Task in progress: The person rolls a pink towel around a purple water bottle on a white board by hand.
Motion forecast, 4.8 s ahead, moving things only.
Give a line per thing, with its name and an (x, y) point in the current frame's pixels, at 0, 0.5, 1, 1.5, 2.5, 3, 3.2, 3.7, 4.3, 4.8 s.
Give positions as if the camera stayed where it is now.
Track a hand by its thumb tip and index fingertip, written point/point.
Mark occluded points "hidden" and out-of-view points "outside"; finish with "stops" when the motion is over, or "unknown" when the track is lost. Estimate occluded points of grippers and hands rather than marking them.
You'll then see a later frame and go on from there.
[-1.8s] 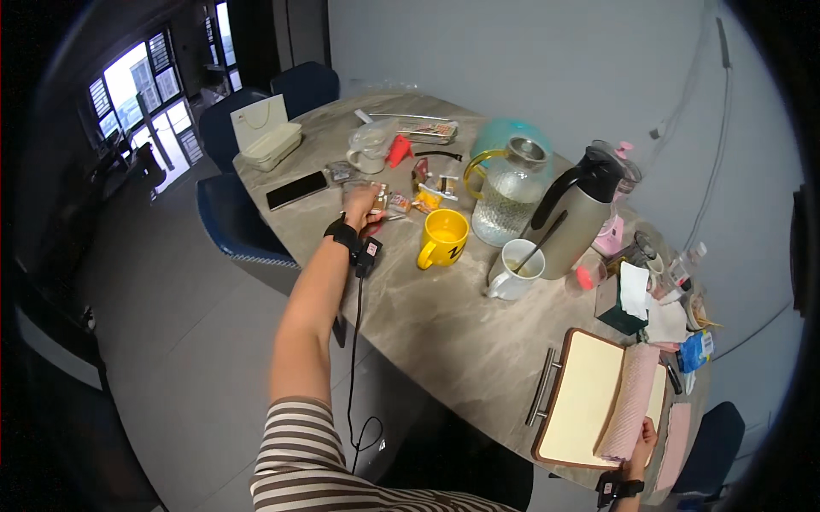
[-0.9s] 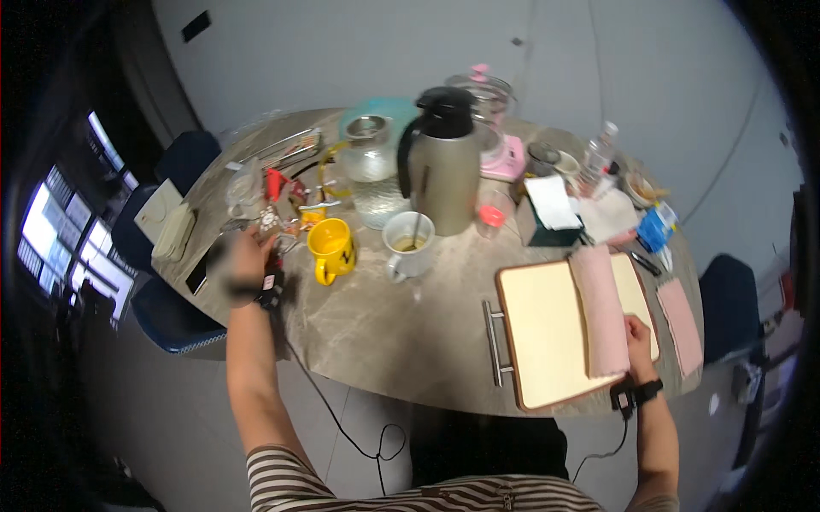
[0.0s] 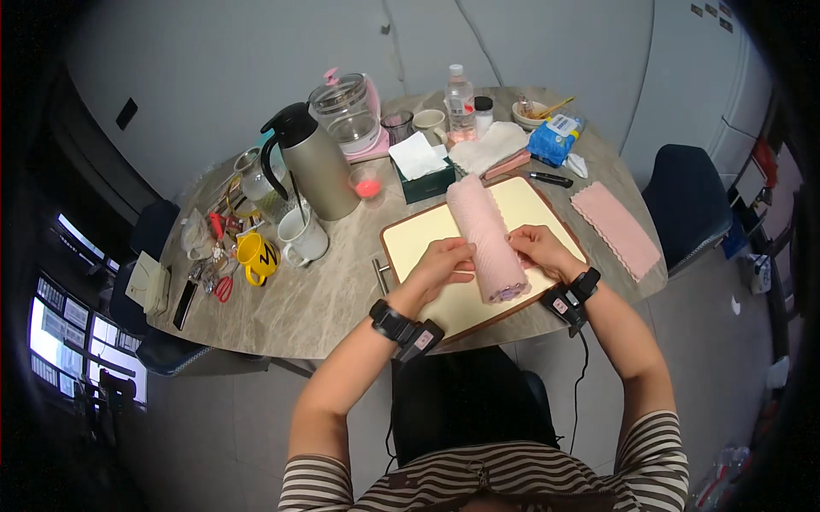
pink towel: (486, 239) (456, 231) (453, 227) (471, 235) (481, 220) (482, 230) (479, 225) (483, 226) (474, 218) (450, 217)
translucent purple water bottle: (486, 239) (455, 232) (451, 228) hidden hidden hidden hidden hidden hidden hidden
left hand: (471, 245)/(476, 244) (444, 212)/(465, 227) (433, 216)/(465, 228) (467, 246)/(481, 242) (437, 240)/(456, 248) (447, 223)/(498, 240) (443, 228)/(485, 244) (459, 238)/(483, 245) (444, 240)/(461, 247) (427, 231)/(447, 240)
right hand: (509, 234)/(507, 238) (475, 232)/(479, 236) (495, 229)/(496, 244) (479, 211)/(465, 204) (503, 179)/(488, 173) (500, 201)/(480, 203) (503, 190)/(478, 190) (526, 166)/(504, 163) (490, 188)/(468, 190) (499, 176)/(491, 174)

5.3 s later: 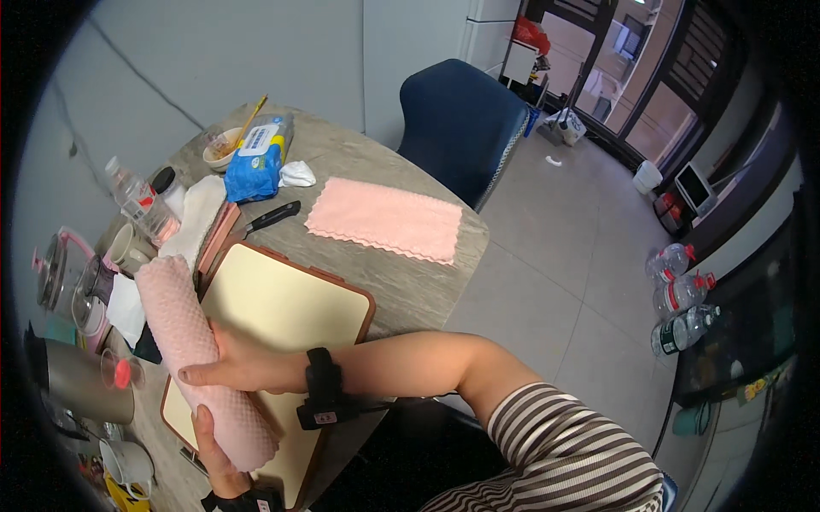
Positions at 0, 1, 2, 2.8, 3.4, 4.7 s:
pink towel: (199, 365) (208, 373) (221, 374) (202, 370) (184, 373) (211, 346)
left hand: (190, 403)/(215, 379) (165, 397)/(200, 371) (201, 410)/(237, 401) (182, 396)/(228, 391) (173, 399)/(202, 376) (187, 387)/(239, 359)
right hand: (186, 374)/(177, 329) (188, 359)/(181, 341) (198, 272)/(189, 272) (185, 336)/(176, 326) (181, 346)/(178, 339) (215, 351)/(209, 348)

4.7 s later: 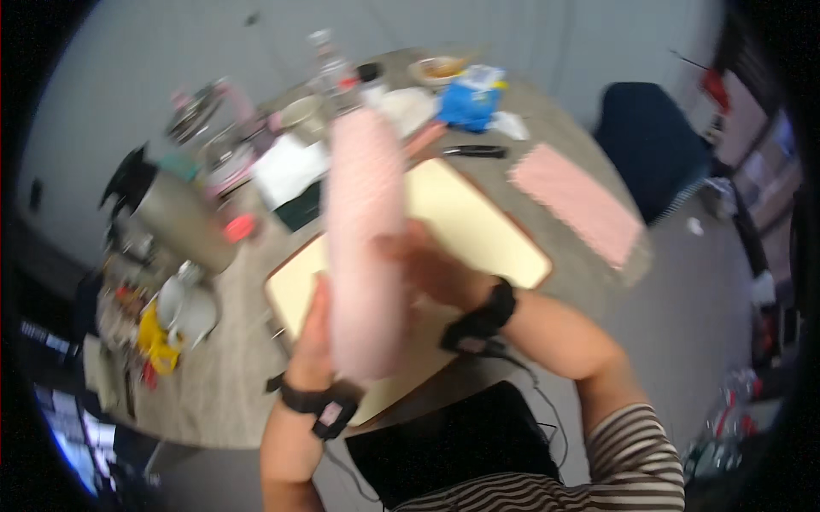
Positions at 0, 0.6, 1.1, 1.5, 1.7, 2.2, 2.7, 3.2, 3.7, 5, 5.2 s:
pink towel: (366, 242) (377, 247) (386, 262) (362, 267) (368, 265) (383, 260) (374, 262) (363, 248) (403, 234) (404, 256) (406, 250)
left hand: (315, 271)/(386, 266) (349, 281)/(384, 272) (353, 300)/(376, 278) (336, 291)/(378, 282) (342, 286)/(380, 282) (340, 275)/(379, 264) (343, 292)/(393, 283) (373, 330)/(367, 267) (395, 330)/(407, 286) (351, 261)/(396, 247) (371, 283)/(406, 272)
right hand: (376, 247)/(359, 243) (383, 209)/(363, 206) (402, 205)/(366, 206) (397, 217)/(363, 213) (386, 213)/(359, 214) (386, 211)/(359, 210) (391, 213)/(358, 212) (393, 236)/(372, 191) (449, 179)/(426, 174) (411, 251)/(418, 182) (421, 216)/(419, 172)

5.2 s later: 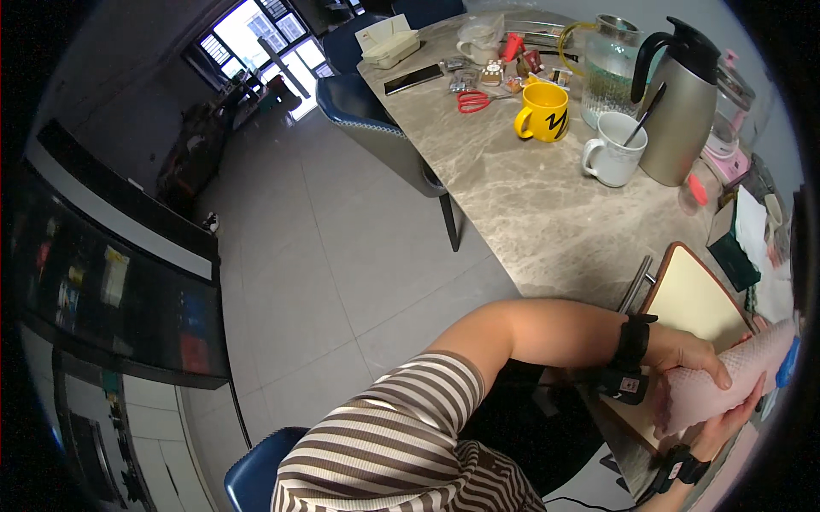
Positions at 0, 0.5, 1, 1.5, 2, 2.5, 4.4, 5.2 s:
pink towel: (724, 381) (725, 383) (724, 378) (721, 373) (723, 374) (730, 362) (721, 362) (720, 355)
left hand: (724, 378)/(717, 393) (730, 371)/(717, 390) (732, 352)/(727, 382) (696, 377)/(711, 368) (707, 383)/(709, 380) (727, 350)/(712, 360) (716, 364)/(721, 341) (722, 358)/(716, 369)
right hand: (739, 381)/(760, 362) (742, 386)/(767, 365) (748, 386)/(766, 368) (765, 373)/(760, 342) (772, 380)/(771, 350) (760, 356)/(746, 336) (746, 367)/(732, 339) (771, 372)/(768, 343)

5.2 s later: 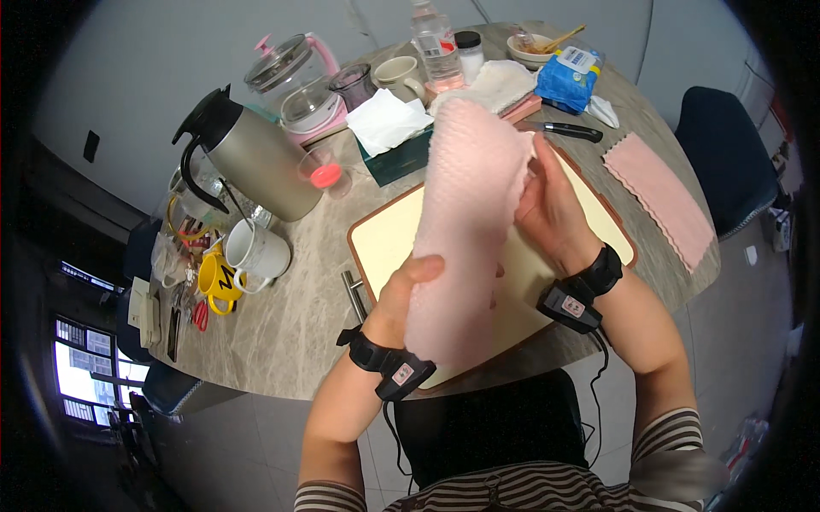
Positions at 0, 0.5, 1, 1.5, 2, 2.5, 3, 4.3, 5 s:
pink towel: (464, 230) (465, 230) (484, 212) (485, 210) (465, 222) (457, 220) (451, 232) (453, 255) (460, 255)
translucent purple water bottle: hidden hidden hidden hidden hidden (438, 213) (446, 221) (455, 218) (446, 221)
left hand: (439, 254)/(482, 234) (419, 229)/(487, 233) (444, 230)/(474, 224) (491, 268)/(464, 192) (445, 275)/(443, 203) (424, 265)/(408, 204) (423, 275)/(422, 210) (408, 260)/(403, 209) (382, 232)/(383, 211)
right hand: (541, 131)/(506, 132) (490, 196)/(460, 187) (489, 184)/(472, 174) (492, 178)/(477, 169) (502, 172)/(490, 155) (533, 146)/(538, 113) (504, 180)/(509, 176) (527, 262)/(525, 261) (532, 178)/(527, 142)

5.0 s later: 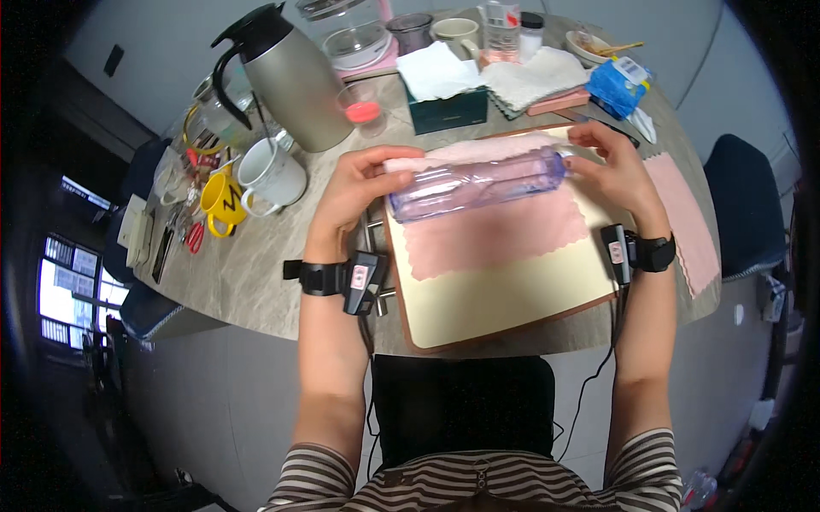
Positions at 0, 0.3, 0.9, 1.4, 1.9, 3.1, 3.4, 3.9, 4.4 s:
translucent purple water bottle: (477, 183) (482, 179) (482, 179) (487, 179) (488, 177) (491, 186) (491, 186) (495, 185) (500, 181)
left hand: (415, 175)/(419, 156) (397, 148)/(404, 141) (415, 154)/(418, 147) (435, 185)/(425, 174) (432, 182)/(416, 176) (423, 185)/(418, 181) (434, 158)/(421, 144) (450, 188)/(432, 150) (457, 186)/(444, 157)
right hand: (571, 162)/(572, 128) (565, 165)/(555, 137) (574, 163)/(570, 136) (567, 147)/(557, 123) (569, 141)/(566, 134) (571, 164)/(571, 155) (567, 161)/(571, 158) (574, 170)/(559, 133) (567, 163)/(554, 131)

